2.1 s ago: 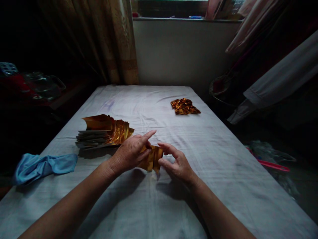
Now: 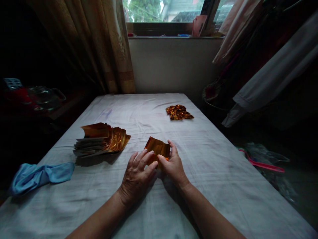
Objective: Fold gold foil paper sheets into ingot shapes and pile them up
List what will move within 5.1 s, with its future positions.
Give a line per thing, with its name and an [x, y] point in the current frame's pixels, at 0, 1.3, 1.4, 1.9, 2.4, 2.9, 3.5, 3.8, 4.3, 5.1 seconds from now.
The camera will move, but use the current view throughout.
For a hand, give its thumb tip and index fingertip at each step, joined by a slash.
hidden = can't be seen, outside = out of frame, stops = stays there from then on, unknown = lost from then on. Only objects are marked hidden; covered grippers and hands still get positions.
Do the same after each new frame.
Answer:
gold foil paper sheet: [156, 151] [144, 162] [144, 162] [145, 162] [145, 163] [148, 165] stops
left hand: [153, 169]/[157, 164] [131, 167]/[136, 168] [131, 168]/[137, 168] [135, 174]/[139, 170] [130, 165]/[135, 164] [133, 159]/[133, 153] [141, 171]/[147, 165] stops
right hand: [159, 155]/[167, 141] [159, 167]/[151, 159] [157, 168]/[151, 161] [157, 167]/[151, 161] [155, 164]/[150, 163] [154, 159]/[154, 152] [160, 159]/[159, 149] [160, 158]/[158, 149] [160, 159]/[156, 150] [157, 157]/[154, 144]

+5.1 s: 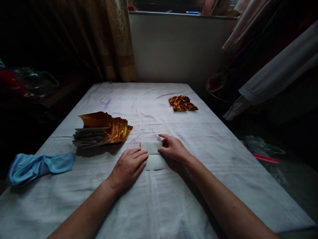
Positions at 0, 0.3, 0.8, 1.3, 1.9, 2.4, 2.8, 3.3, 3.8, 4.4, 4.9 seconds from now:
gold foil paper sheet: [153, 156] [153, 156] [152, 156] [151, 156] [150, 157] [155, 156] [158, 150] [149, 150] [148, 154] [147, 155] [147, 153]
left hand: [145, 162]/[150, 157] [143, 160]/[147, 155] [142, 150]/[138, 143] [142, 151]/[141, 147] [141, 155]/[141, 144] [158, 175]/[153, 154] [161, 164]/[156, 153] [138, 151]/[148, 151] [148, 175]/[148, 163] [146, 170]/[144, 166] [148, 165]/[145, 163]
right hand: [160, 148]/[157, 136] [162, 148]/[156, 136] [162, 149]/[157, 143] [163, 150]/[159, 150] [163, 152]/[159, 143] [164, 154]/[161, 142] [171, 150]/[161, 141] [163, 159]/[152, 153] [157, 170]/[155, 160] [158, 169]/[154, 160] [156, 162]/[153, 158]

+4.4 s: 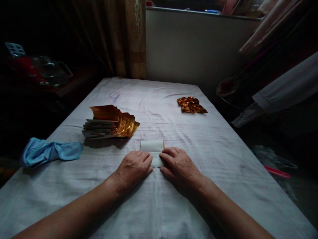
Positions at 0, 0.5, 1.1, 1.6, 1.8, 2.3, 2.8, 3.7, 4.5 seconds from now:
left hand: [150, 167]/[149, 163] [153, 162]/[150, 160] [147, 155]/[147, 156] [145, 151]/[145, 145] [144, 150]/[145, 144] [143, 150]/[145, 142] [143, 150]/[144, 142] [145, 150]/[146, 150] [146, 160]/[151, 157]
right hand: [162, 168]/[159, 159] [161, 160]/[158, 156] [159, 161]/[160, 157] [164, 150]/[165, 155] [164, 150]/[165, 155] [164, 151]/[165, 156] [164, 152]/[165, 156] [164, 152]/[165, 152] [156, 153]/[160, 153]

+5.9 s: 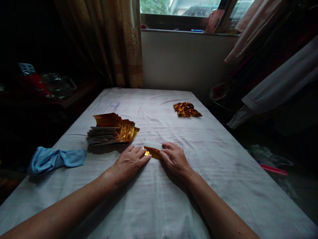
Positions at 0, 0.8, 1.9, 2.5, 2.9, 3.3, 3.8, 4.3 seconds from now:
left hand: [144, 160]/[150, 157] [143, 151]/[146, 138] [147, 157]/[152, 156] [153, 169]/[150, 161] [151, 165]/[148, 161] [153, 164]/[148, 164] [147, 157]/[147, 160] [148, 157]/[150, 156]
right hand: [161, 153]/[158, 153] [166, 165]/[157, 154] [166, 164]/[159, 159] [166, 166]/[159, 160] [163, 161]/[158, 157] [162, 161]/[159, 161] [163, 156]/[162, 160] [162, 154]/[165, 159]

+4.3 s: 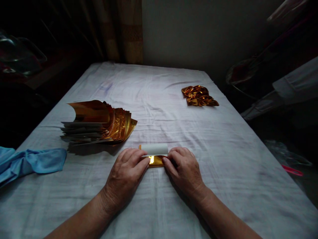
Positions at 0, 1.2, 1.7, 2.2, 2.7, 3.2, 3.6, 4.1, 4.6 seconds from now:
left hand: [146, 163]/[150, 161] [159, 186]/[161, 166] [159, 185]/[161, 166] [159, 184]/[161, 166] [159, 184]/[161, 166] [158, 183]/[160, 165] [157, 182]/[161, 167] [156, 184]/[161, 167] [137, 184]/[143, 167]
right hand: [165, 157]/[168, 163] [165, 157]/[168, 164] [165, 157]/[169, 164] [167, 156]/[168, 155] [167, 156]/[165, 157] [162, 160]/[165, 157] [172, 158]/[168, 153] [157, 173]/[158, 155] [155, 173]/[159, 153]

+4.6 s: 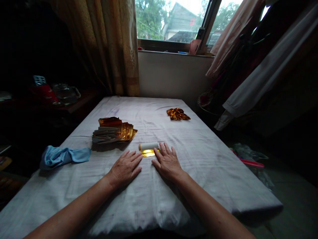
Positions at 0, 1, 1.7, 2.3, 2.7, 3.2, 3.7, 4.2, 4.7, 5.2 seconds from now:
left hand: [140, 167]/[143, 157] [138, 165]/[143, 157] [139, 157]/[141, 155] [150, 154]/[149, 154] [149, 153]/[149, 153] [148, 153]/[148, 154] [147, 151]/[147, 152] stops
right hand: [152, 160]/[154, 149] [145, 165]/[146, 151] [154, 164]/[153, 151] [158, 156]/[155, 151] [151, 155]/[151, 155] [152, 150]/[152, 154] [153, 151]/[153, 155] stops

